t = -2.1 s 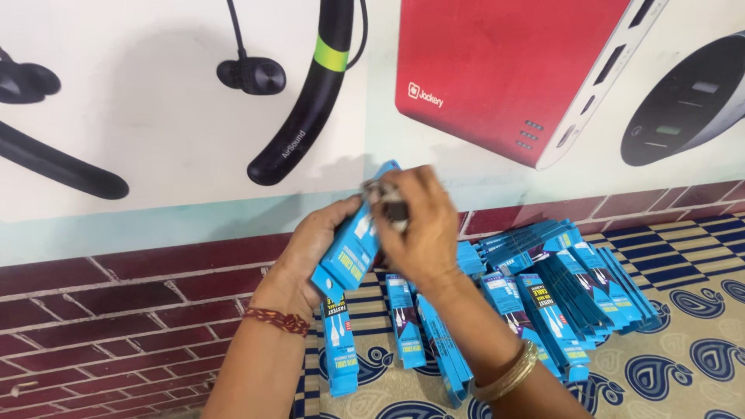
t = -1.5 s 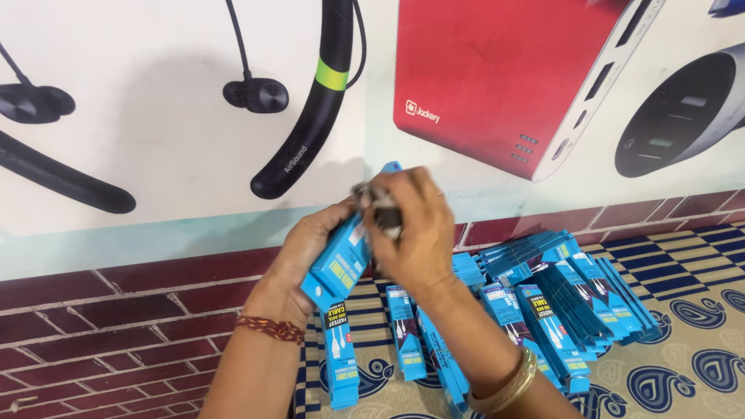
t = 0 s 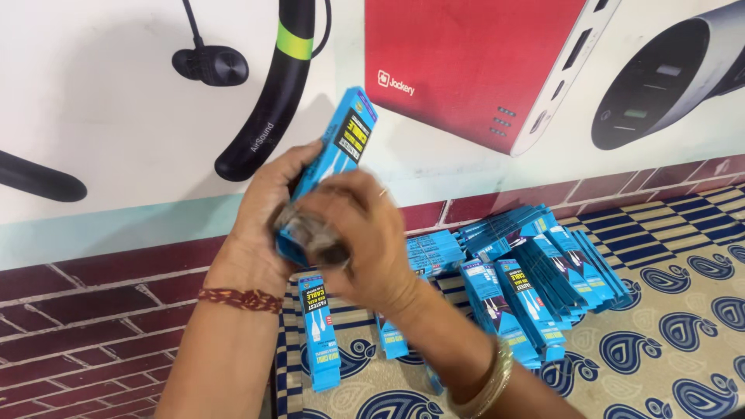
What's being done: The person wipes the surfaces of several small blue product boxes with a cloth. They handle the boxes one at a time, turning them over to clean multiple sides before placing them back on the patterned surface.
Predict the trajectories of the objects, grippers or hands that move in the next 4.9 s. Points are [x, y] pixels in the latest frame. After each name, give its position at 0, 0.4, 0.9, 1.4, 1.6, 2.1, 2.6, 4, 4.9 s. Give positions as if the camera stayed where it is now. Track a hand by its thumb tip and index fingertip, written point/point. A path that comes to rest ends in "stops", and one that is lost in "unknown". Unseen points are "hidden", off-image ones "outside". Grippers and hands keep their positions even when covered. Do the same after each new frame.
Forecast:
blue cable box: [329, 175] [323, 198] [318, 205] [326, 195] [316, 208] [311, 213] [317, 215] [307, 207] [304, 215]
brown and white patterned cloth: [317, 237] [372, 152] [344, 180] [310, 235] [375, 151] [336, 201] [309, 250] [309, 226] [358, 158]
left hand: [313, 146]/[333, 160] [318, 154]/[342, 166] [309, 164]/[332, 173] [302, 164]/[323, 176] [312, 169]/[336, 190] [304, 171]/[322, 187] [298, 176]/[321, 184] [297, 174]/[321, 181] [303, 179]/[330, 183]
right hand: [316, 242]/[307, 200] [355, 135]/[365, 112] [331, 179]/[334, 148] [298, 235]/[302, 195] [358, 135]/[369, 116] [323, 202]/[329, 162] [289, 239]/[296, 209] [294, 235]/[280, 206] [328, 155]/[320, 125]

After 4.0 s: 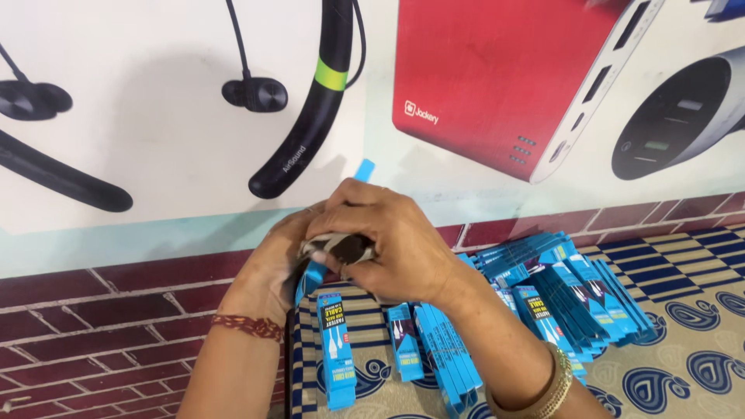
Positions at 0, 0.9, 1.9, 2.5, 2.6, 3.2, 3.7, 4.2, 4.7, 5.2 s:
blue cable box: [333, 230] [331, 238] [324, 213] [320, 210] [323, 201] [323, 204] [310, 222] [309, 214] [320, 222] [319, 211]
brown and white patterned cloth: [340, 249] [385, 188] [353, 214] [311, 218] [300, 234] [311, 225] [340, 180] [374, 161] [383, 171] [339, 208]
left hand: [326, 200]/[347, 207] [332, 205]/[355, 209] [301, 191]/[322, 173] [293, 179]/[317, 184] [279, 180]/[310, 177] [287, 174]/[311, 180] [314, 172]/[327, 184] [306, 176]/[334, 177] [321, 182]/[355, 178] [309, 170]/[331, 179]
right hand: [326, 257]/[315, 230] [358, 185]/[353, 159] [359, 221]/[330, 195] [300, 227]/[291, 199] [296, 246]/[278, 215] [304, 229]/[297, 200] [326, 186]/[327, 152] [347, 144]/[357, 124] [366, 151]/[374, 130] [334, 204]/[330, 169]

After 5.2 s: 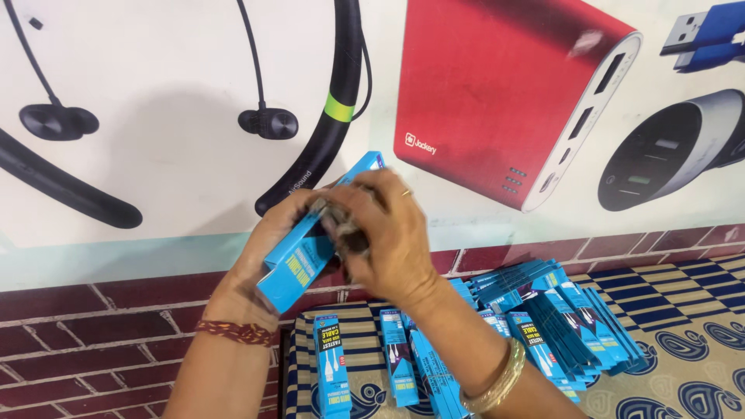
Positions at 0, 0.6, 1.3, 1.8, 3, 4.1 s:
blue cable box: [322, 230] [320, 228] [308, 252] [334, 304] [336, 354] [336, 353]
brown and white patterned cloth: [343, 228] [313, 255] [341, 275] [372, 272] [366, 301] [368, 300]
left hand: [316, 192]/[335, 201] [309, 198]/[327, 208] [309, 226]/[323, 208] [329, 294]/[314, 270] [351, 352]/[310, 310] [355, 353]/[310, 313]
right hand: [338, 224]/[337, 192] [312, 260]/[299, 230] [337, 289]/[318, 258] [358, 274]/[357, 258] [355, 309]/[356, 290] [356, 307]/[357, 290]

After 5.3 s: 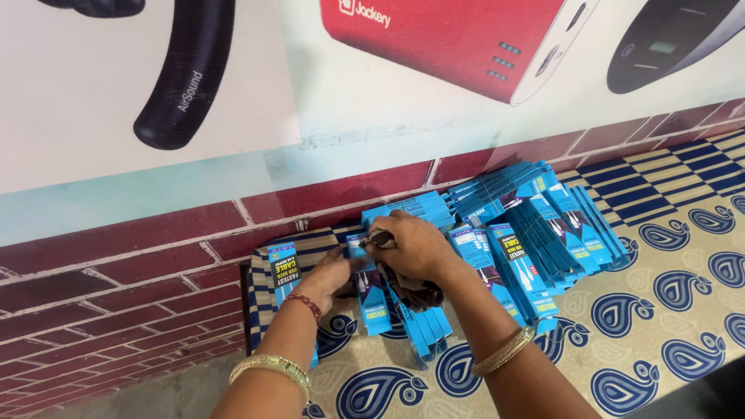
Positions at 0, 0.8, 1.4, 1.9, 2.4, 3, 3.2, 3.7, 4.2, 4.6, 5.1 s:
blue cable box: [368, 284] [369, 276] [324, 238] [114, 346] hidden hidden hidden hidden hidden hidden hidden
brown and white patterned cloth: [393, 258] [400, 254] [345, 231] [330, 140] [211, 256] [113, 281] [191, 181] [102, 274] [77, 329] [193, 150] [171, 168]
left hand: [368, 258]/[342, 248] [382, 269]/[339, 243] [320, 204]/[345, 208] [269, 178]/[309, 197] [168, 145]/[218, 155] [153, 129]/[189, 150] [149, 141]/[205, 144] [143, 128]/[202, 110] [133, 120]/[205, 88] [129, 113]/[206, 87] [125, 127]/[196, 114]
right hand: [369, 251]/[375, 236] [376, 245]/[381, 228] [323, 238]/[324, 212] [293, 120]/[304, 83] [190, 256]/[147, 201] [148, 290]/[39, 229] [173, 160]/[120, 92] [110, 250]/[30, 194] [89, 300]/outside [151, 122]/[128, 55] [117, 127]/[81, 58]

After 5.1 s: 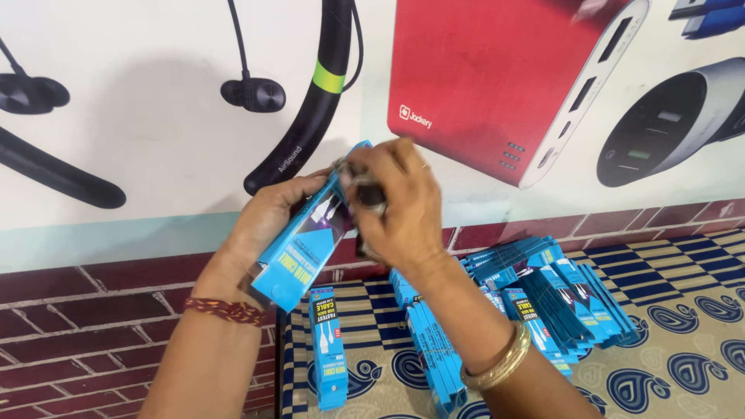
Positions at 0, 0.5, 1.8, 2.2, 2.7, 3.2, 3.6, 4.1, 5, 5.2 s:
brown and white patterned cloth: [365, 197] [328, 220] [341, 211] [405, 162] [302, 226] [318, 199] [368, 174] [339, 182] [374, 174] [337, 196]
left hand: [322, 180]/[348, 175] [311, 181]/[339, 166] [322, 190]/[336, 197] [319, 193]/[348, 180] [302, 181]/[324, 187] [306, 186]/[327, 188] [327, 196]/[351, 201] [318, 186]/[335, 199] [327, 192]/[355, 178] [323, 189]/[339, 188]
right hand: [345, 179]/[348, 153] [316, 217]/[316, 189] [324, 203]/[329, 176] [409, 107]/[411, 105] [283, 225]/[290, 190] [299, 199]/[308, 171] [353, 150]/[365, 130] [326, 169]/[338, 147] [361, 152]/[367, 128] [329, 192]/[329, 159]

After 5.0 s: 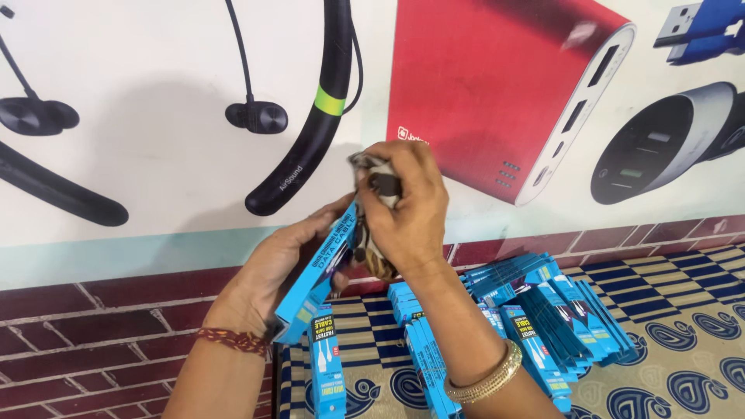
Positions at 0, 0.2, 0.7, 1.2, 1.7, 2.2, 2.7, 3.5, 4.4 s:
blue cable box: [325, 262] [317, 262] [312, 245] [314, 244] [310, 238] [314, 254] [323, 264] [311, 252] [296, 249]
brown and white patterned cloth: [375, 198] [339, 219] [295, 276] [287, 301] [289, 279] [311, 249] [364, 200] [309, 255] [340, 266]
left hand: [329, 214]/[356, 200] [325, 210]/[340, 209] [304, 210]/[319, 211] [311, 210]/[325, 212] [295, 216]/[321, 213] [300, 218]/[320, 218] [322, 234]/[334, 215] [295, 213]/[312, 211] [278, 202]/[296, 205]
right hand: [362, 176]/[368, 154] [331, 214]/[332, 184] [299, 284]/[272, 248] [291, 310]/[263, 278] [287, 287]/[265, 252] [307, 256]/[290, 223] [347, 195]/[342, 168] [305, 256]/[299, 219] [323, 266]/[301, 239]

